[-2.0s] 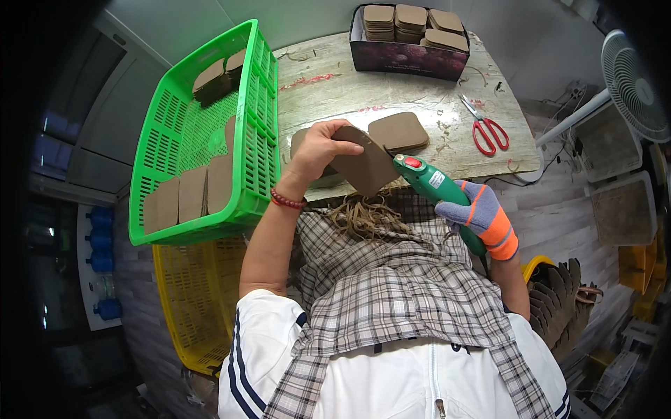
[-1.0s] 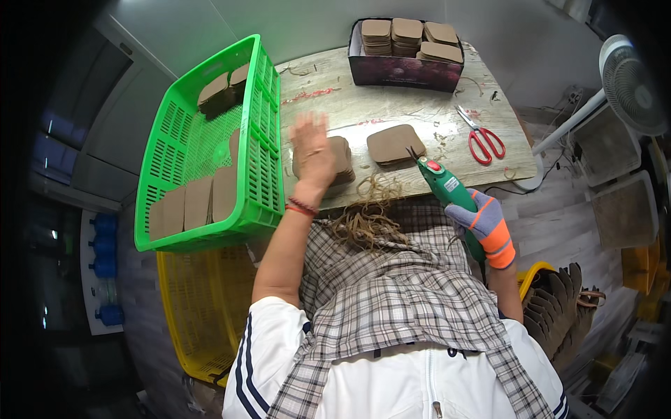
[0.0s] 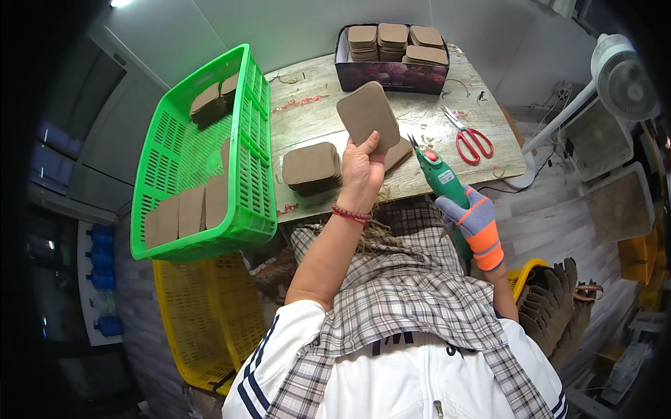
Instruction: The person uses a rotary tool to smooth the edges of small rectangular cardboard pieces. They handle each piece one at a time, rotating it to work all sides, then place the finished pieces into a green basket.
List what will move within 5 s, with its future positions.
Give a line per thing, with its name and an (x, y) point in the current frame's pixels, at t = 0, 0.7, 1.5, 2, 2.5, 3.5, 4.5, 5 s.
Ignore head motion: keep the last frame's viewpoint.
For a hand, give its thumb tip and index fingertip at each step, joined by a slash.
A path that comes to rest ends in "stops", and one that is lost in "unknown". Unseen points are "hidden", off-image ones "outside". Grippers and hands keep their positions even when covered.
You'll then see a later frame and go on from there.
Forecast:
green electric cutter: (449, 189) (453, 178) (445, 189) (439, 192) (429, 199) (452, 190) (444, 190) (452, 179)
brown cardboard piece: (368, 117) (392, 145) (374, 168) (348, 166) (359, 184) (307, 160) stops
brown cardboard piece: (398, 153) (398, 153) (398, 153) (398, 153) (398, 153) (389, 149) (372, 120) (393, 142)
left hand: (373, 132)/(365, 121) (396, 159)/(390, 143) (362, 179)/(368, 158) (339, 157)/(334, 147) (357, 171)/(356, 161) (375, 156)/(372, 133) (376, 134)/(368, 124) (395, 156)/(387, 140)
right hand: (438, 201)/(445, 195) (441, 190)/(446, 187) (434, 206)/(441, 190) (432, 208)/(436, 202) (423, 216)/(426, 206) (444, 202)/(450, 197) (433, 203)/(440, 197) (439, 192)/(445, 190)

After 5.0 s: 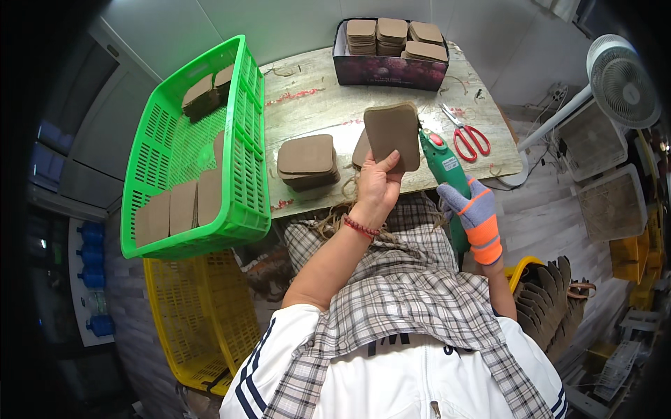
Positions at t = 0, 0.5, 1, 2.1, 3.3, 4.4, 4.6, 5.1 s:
green electric cutter: (453, 176) (455, 185) (446, 185) (428, 198) (456, 190) (452, 183) (457, 179) (454, 189)
brown cardboard piece: (392, 137) (372, 141) (378, 171) (360, 191) (304, 153) stops
brown cardboard piece: (361, 152) (361, 152) (361, 152) (361, 152) (383, 146) (390, 130) (397, 145) (375, 147)
left hand: (394, 151)/(386, 135) (361, 154)/(361, 136) (363, 176)/(369, 158) (361, 180)/(365, 164) (379, 158)/(360, 134) (395, 145)/(387, 131) (401, 159)/(393, 140) (362, 159)/(365, 138)
right hand: (440, 189)/(445, 187) (447, 202)/(451, 192) (438, 202)/(443, 190) (421, 216)/(423, 206) (447, 200)/(450, 197) (439, 195)/(445, 195) (445, 190)/(450, 188) (446, 203)/(449, 194)

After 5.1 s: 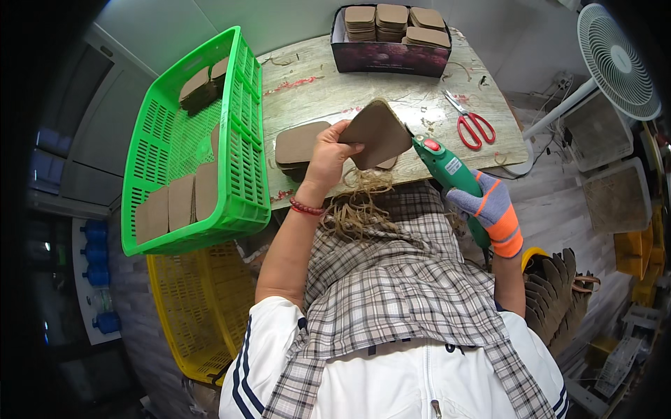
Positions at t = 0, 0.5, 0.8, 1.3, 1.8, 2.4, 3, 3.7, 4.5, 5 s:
green electric cutter: (458, 178) (450, 178) (441, 185) (431, 188) (441, 178) (464, 178) (460, 178) (456, 167) (463, 173) (458, 174)
brown cardboard piece: (375, 135) (369, 159) (342, 154) (355, 175) (295, 143) (304, 142) stops
brown cardboard piece: (388, 163) (388, 163) (388, 163) (388, 163) (388, 163) (383, 142) (382, 115) (391, 103) (379, 121) (384, 156)
left hand: (362, 148)/(365, 126) (356, 163)/(362, 142) (337, 143)/(332, 128) (358, 162)/(358, 147) (289, 137)/(282, 119) (380, 156)/(365, 133) (376, 126)/(373, 118) (391, 117)/(390, 108) (365, 129)/(364, 113) (371, 154)/(371, 137)
right hand: (449, 193)/(453, 183) (440, 193)/(444, 184) (433, 201)/(436, 192) (423, 205)/(425, 193) (433, 193)/(436, 186) (457, 188)/(460, 185) (450, 189)/(455, 185) (442, 181)/(448, 178) (453, 190)/(458, 180) (448, 190)/(453, 182)

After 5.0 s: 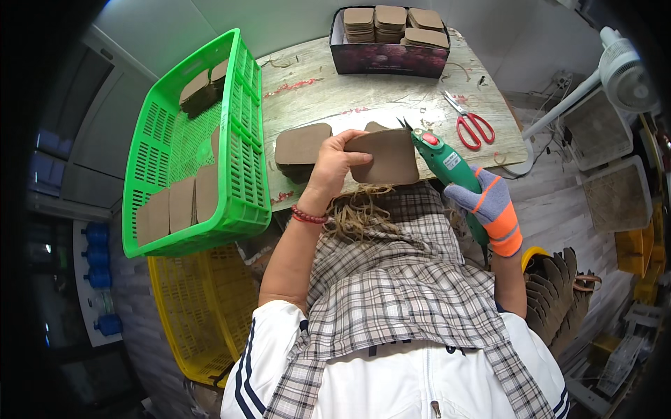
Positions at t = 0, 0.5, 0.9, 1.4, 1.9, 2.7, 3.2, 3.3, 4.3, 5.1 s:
green electric cutter: (457, 174) (451, 180) (448, 186) (432, 187) (456, 180) (456, 181) (458, 173) (459, 173) (452, 180) (440, 191)
brown cardboard piece: (383, 157) (358, 147) (370, 159) (378, 197) (303, 141) stops
brown cardboard piece: (375, 127) (375, 127) (375, 127) (375, 127) (375, 127) (390, 111) (398, 113) (403, 120) (391, 165) (358, 160)
left hand: (370, 155)/(370, 139) (344, 133)/(341, 123) (362, 146)/(363, 135) (374, 177)/(377, 136) (331, 142)/(333, 119) (378, 126)/(371, 114) (394, 129)/(387, 115) (398, 134)/(392, 120) (372, 170)/(381, 151) (351, 151)/(351, 137)
right hand: (447, 190)/(452, 182) (446, 197)/(450, 194) (442, 204)/(444, 196) (426, 204)/(430, 194) (448, 194)/(451, 187) (447, 192)/(453, 184) (447, 187)/(452, 184) (449, 186)/(453, 183) (443, 198)/(449, 183) (434, 209)/(435, 199)

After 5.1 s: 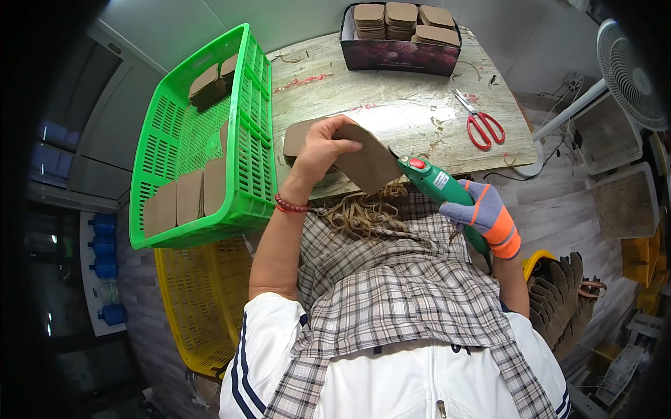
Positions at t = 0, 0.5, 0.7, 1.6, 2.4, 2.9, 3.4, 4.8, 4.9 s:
green electric cutter: (449, 191) (440, 189) (455, 180) (450, 176) (439, 175) (415, 144) (400, 123) (421, 137) (421, 138)
brown cardboard piece: (366, 158) (388, 198) (335, 153) (318, 155) (326, 171) hidden hidden (182, 133) (187, 132)
stack of brown cardboard pieces: (305, 148) (305, 148) (305, 148) (324, 161) (331, 174) (343, 136) (335, 129) (181, 142) (185, 141)
left hand: (361, 148)/(361, 133) (385, 185)/(391, 136) (320, 144)/(319, 123) (319, 160)/(315, 157) (330, 173)/(315, 147) (351, 157)/(326, 109) (348, 150)/(329, 111) (181, 128)/(187, 128) (185, 130)/(190, 132)
right hand: (442, 208)/(444, 198) (434, 206)/(437, 196) (447, 194)/(449, 188) (447, 188)/(450, 187) (435, 187)/(440, 187) (400, 147)/(413, 148) (385, 127)/(398, 132) (417, 137)/(427, 141) (417, 137)/(426, 141)

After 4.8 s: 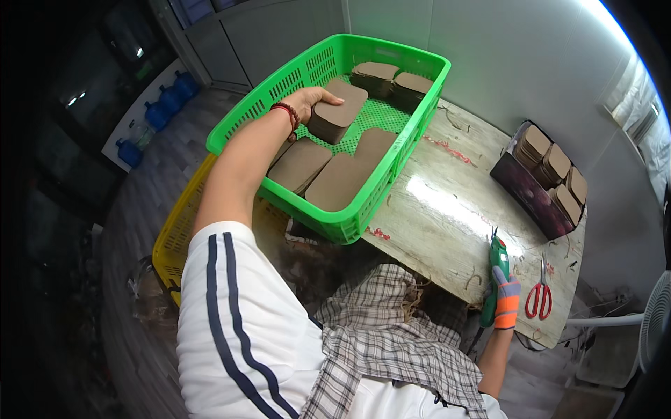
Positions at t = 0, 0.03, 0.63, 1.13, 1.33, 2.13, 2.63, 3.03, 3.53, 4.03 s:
brown cardboard piece: (341, 104) (343, 105) (345, 136) stops
stack of brown cardboard pieces: (337, 112) (339, 113) (344, 140) stops
left hand: (344, 99)/(345, 101) (344, 103)/(344, 106) (343, 136)/(343, 143) (350, 128)/(364, 113) (358, 140)/(366, 129) (369, 128)/(367, 128) (438, 114)/(451, 116) (406, 79)/(387, 90) (410, 79)/(398, 90) (411, 83)/(404, 89)
right hand: (496, 269)/(498, 276) (496, 269)/(498, 276) (496, 275)/(498, 281) (496, 273)/(497, 281) (496, 275)/(498, 281) (495, 274)/(498, 280) (494, 277)/(497, 283) (492, 282)/(495, 285) (492, 290)/(496, 289) (492, 290)/(495, 290)

